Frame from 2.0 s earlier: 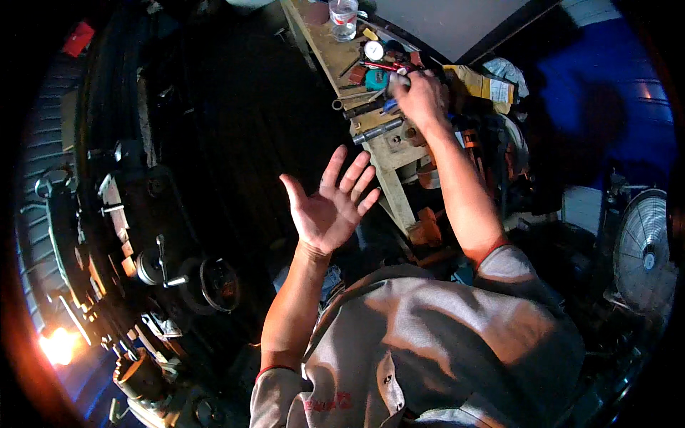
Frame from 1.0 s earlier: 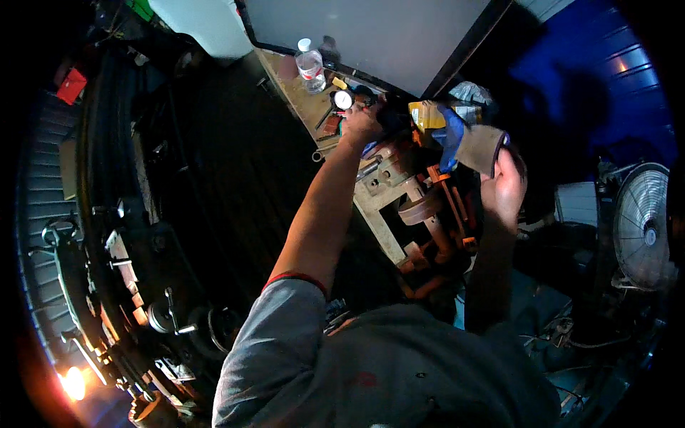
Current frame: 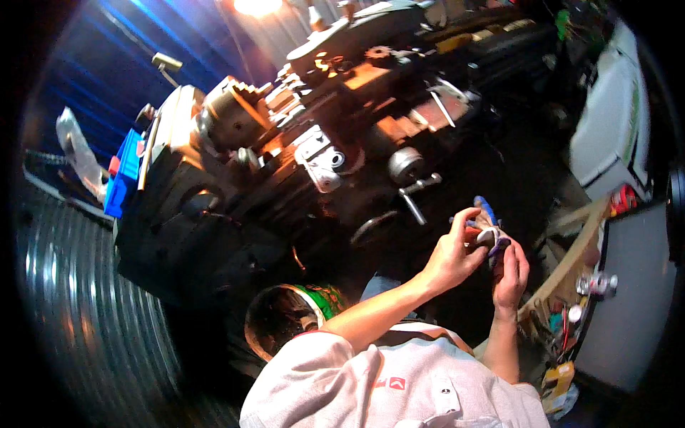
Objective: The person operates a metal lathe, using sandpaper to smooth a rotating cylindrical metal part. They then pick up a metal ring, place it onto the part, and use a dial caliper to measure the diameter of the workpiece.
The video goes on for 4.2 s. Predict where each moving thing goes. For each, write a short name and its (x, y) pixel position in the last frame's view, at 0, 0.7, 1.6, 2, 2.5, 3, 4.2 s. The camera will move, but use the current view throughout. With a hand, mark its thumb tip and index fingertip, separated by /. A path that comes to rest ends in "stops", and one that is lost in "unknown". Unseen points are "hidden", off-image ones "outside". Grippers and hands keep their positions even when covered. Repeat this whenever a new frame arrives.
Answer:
white and blue work glove: (499, 248) (506, 148) (423, 81) (398, 95) (416, 93) (382, 107) (423, 80)
white and blue work glove: (484, 225) (468, 120) (426, 39) (381, 39) (379, 108) (364, 138) (408, 123)
left hand: (486, 245)/(479, 215) (482, 124)/(502, 164) (455, 24)/(452, 18) (408, 17)/(411, 13) (433, 123)/(426, 112) (410, 146)/(414, 137) (446, 108)/(442, 113)
right hand: (513, 246)/(501, 236) (515, 168)/(524, 160) (445, 103)/(451, 99) (427, 118)/(429, 111) (449, 87)/(459, 103) (413, 119)/(409, 100) (473, 97)/(459, 92)

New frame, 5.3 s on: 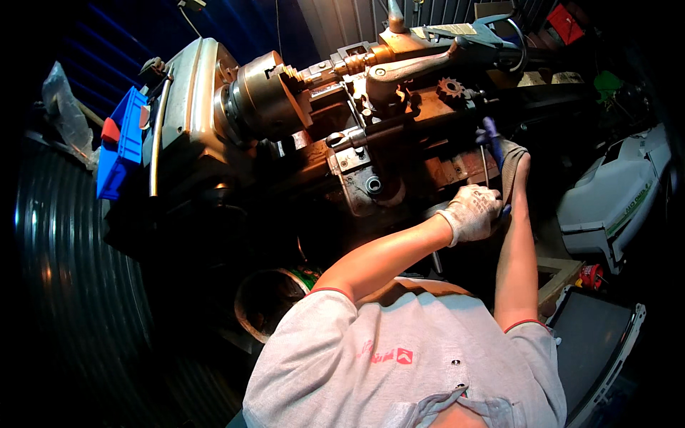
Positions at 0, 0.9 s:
white and blue work glove: (507, 158) (506, 129)
white and blue work glove: (472, 213) (457, 167)
left hand: (498, 216)/(492, 211) (494, 164)/(489, 146)
right hand: (507, 143)/(492, 131) (514, 108)/(500, 95)

